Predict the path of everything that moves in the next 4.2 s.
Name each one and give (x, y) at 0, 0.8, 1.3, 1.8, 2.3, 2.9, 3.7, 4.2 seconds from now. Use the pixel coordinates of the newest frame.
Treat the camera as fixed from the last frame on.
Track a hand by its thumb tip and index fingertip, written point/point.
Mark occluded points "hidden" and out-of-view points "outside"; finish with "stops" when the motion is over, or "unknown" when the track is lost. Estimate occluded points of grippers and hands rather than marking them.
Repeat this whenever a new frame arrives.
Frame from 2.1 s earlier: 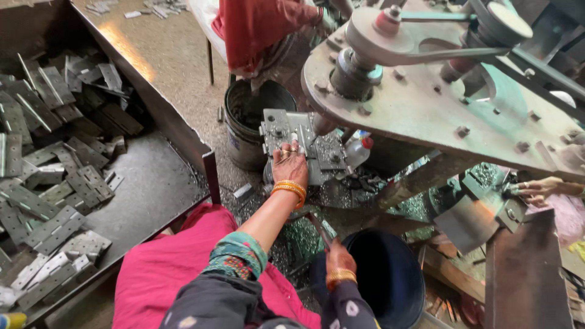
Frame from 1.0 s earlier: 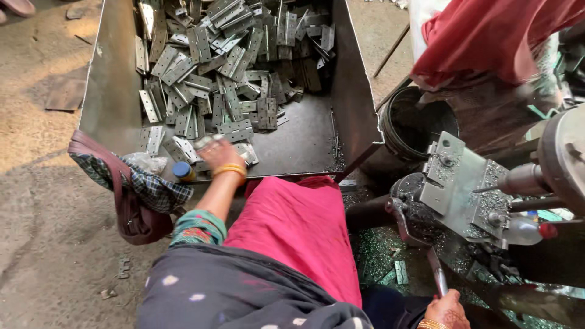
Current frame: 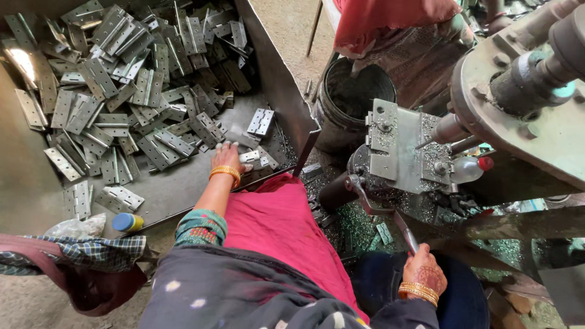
metal drill press lever handle: (406, 233) (400, 231) (399, 234) (394, 236) (387, 233) (392, 233) (402, 229) (407, 228)
steel hinge: hidden (265, 157) (413, 173) (406, 158) (407, 145) (405, 134) (404, 167) (409, 167)
left hand: (248, 170)/(237, 151) (267, 160)/(264, 149) (408, 192)/(406, 177) (399, 174)/(394, 174) (400, 162)/(400, 152) (391, 163)/(392, 152) (429, 178)/(427, 174) (399, 185)/(393, 177)
right hand: (410, 255)/(422, 253) (410, 251)/(415, 252) (410, 250)/(415, 248) (398, 253)/(407, 249) (394, 250)/(405, 246) (395, 257)/(404, 253) (418, 239)/(416, 247) (420, 246)/(423, 244)

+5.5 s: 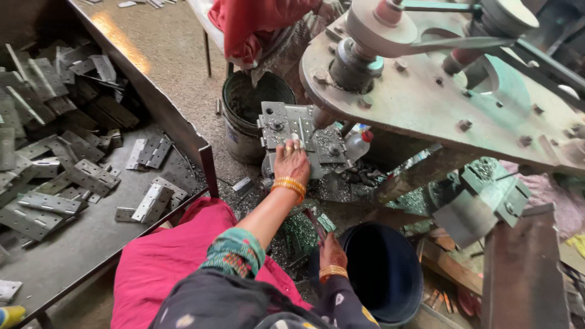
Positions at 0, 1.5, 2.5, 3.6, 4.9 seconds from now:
metal drill press lever handle: (315, 225) (318, 216) (324, 211) (322, 212) (326, 205)
steel hinge: (301, 133) (295, 123) (295, 123) (294, 100) hidden
steel hinge: (153, 203) (281, 158) (299, 149) (298, 126) (312, 158)
left hand: (300, 155)/(298, 143) (280, 170)/(278, 164) (309, 162)/(301, 153) (301, 147)/(295, 138) (312, 170)/(308, 165)
right hand: (324, 237)/(331, 232) (326, 236)/(333, 232) (336, 220)/(341, 217) (331, 234)/(334, 230) (341, 213)/(345, 210)

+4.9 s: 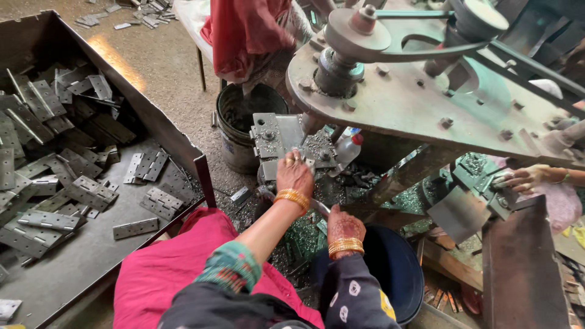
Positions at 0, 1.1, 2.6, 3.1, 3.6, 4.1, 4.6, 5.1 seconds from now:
metal drill press lever handle: (320, 207) (312, 227) (310, 227) (320, 227) (328, 207) (329, 195) (329, 195) hidden
steel hinge: (302, 160) (292, 145) (286, 131) stops
steel hinge: (135, 228) (135, 228) (135, 228) (139, 222) (162, 205) (258, 208) (284, 198) (291, 156)
left hand: (305, 173)/(301, 168) (295, 161)/(291, 155) (292, 148)/(289, 140) (159, 217)/(153, 206) (174, 209)/(166, 198) (262, 202)/(252, 193) (289, 187)/(287, 179) (288, 165)/(284, 154)
right hand: (335, 214)/(339, 212) (321, 242)/(328, 234) (328, 241)/(332, 237) (334, 243)/(338, 238) (327, 226)/(337, 212) (263, 219)/(261, 207) (295, 199)/(290, 191) (310, 188)/(325, 172)

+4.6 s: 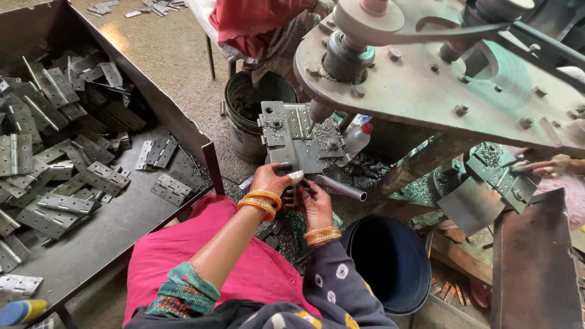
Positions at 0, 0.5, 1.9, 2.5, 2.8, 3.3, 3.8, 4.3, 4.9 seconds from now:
metal drill press lever handle: (338, 187) hidden (323, 209) (321, 216) (321, 220) (327, 195) (326, 198) (327, 199) (321, 221)
steel hinge: (299, 122) (299, 122) (292, 111) hidden hidden hidden hidden hidden hidden
steel hinge: (292, 187) (300, 146) (297, 137) (300, 124) (299, 123) (315, 169) (312, 166) (303, 143) (304, 136)
left hand: (297, 176)/(295, 169) (296, 155)/(293, 144) (303, 157)/(298, 152) (303, 147)/(299, 138) (300, 147)/(297, 138) (308, 176)/(311, 168) (308, 176)/(303, 174) (307, 160)/(303, 161) (303, 157)/(300, 151)
right hand: (303, 189)/(298, 181) (319, 178)/(333, 162) (337, 227)/(340, 227) (334, 227)/(335, 226) (336, 229)/(339, 227) (341, 202)/(344, 202) (341, 206)/(344, 205) (340, 215)/(342, 213) (330, 232)/(335, 229)

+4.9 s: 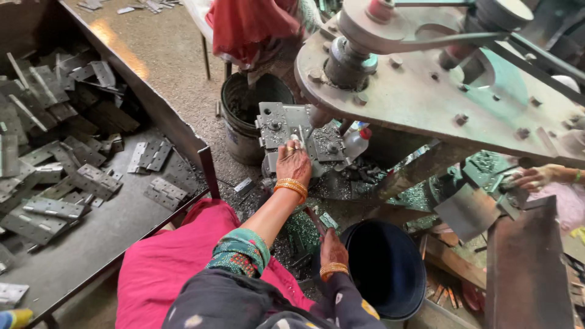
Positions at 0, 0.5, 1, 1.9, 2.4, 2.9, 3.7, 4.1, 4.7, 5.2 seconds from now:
metal drill press lever handle: (316, 222) (317, 217) (323, 219) (320, 218) (324, 210) (319, 215) (347, 207) (322, 209) (323, 213) (317, 217)
steel hinge: (300, 137) (296, 125) (296, 126) (296, 126) (296, 126) (293, 123) hidden hidden hidden hidden
steel hinge: (158, 154) (158, 154) (158, 154) (177, 197) (301, 159) (295, 140) (299, 177) (299, 160) (300, 139) (295, 126)
left hand: (298, 158)/(296, 153) (298, 151)/(295, 140) (270, 167)/(267, 156) (174, 178)/(172, 170) (308, 176)/(301, 168) (298, 153)/(292, 144) (285, 182)/(281, 174) (299, 170)/(293, 158) (298, 154)/(296, 156) (295, 147)/(292, 137)
right hand: (326, 233)/(330, 230) (327, 234)/(331, 229) (334, 237)/(340, 232) (330, 235)/(336, 234) (336, 218)/(339, 216) (330, 230)/(335, 224) (299, 184)/(298, 176) (328, 218)/(340, 207) (330, 229)/(335, 225) (324, 232)/(330, 226)

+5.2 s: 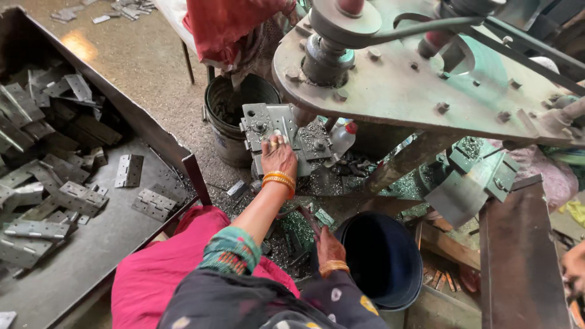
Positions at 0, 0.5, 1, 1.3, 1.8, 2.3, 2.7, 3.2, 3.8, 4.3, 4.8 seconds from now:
metal drill press lever handle: (311, 220) (311, 222) (318, 209) (318, 207) (319, 213) (319, 216) (316, 211) (310, 224) (316, 225) (319, 222) (308, 221)
steel hinge: (283, 130) (281, 126) (306, 153) (299, 157) (297, 168) (292, 150) (288, 139) (285, 134) (274, 128) stops
steel hinge: (154, 205) (154, 205) (154, 205) (154, 205) (154, 205) (154, 205) (154, 205) (154, 205) (154, 205) (155, 200) (227, 186)
left hand: (285, 152)/(282, 141) (284, 148)/(283, 138) (313, 165)/(312, 160) (298, 172)/(294, 170) (294, 179)/(290, 174) (298, 171)/(293, 173) (292, 162)/(289, 158) (288, 157)/(286, 151) (263, 168)/(261, 155) (169, 203)/(154, 191) (231, 195)/(230, 190)
right hand: (319, 235)/(325, 228) (320, 238)/(326, 228) (335, 218)/(339, 214) (335, 219)/(338, 215) (334, 221)/(336, 218) (326, 230)/(332, 225) (327, 236)/(331, 233) (320, 241)/(327, 233) (326, 243)/(330, 237) (331, 241)/(337, 235) (324, 240)/(327, 233)

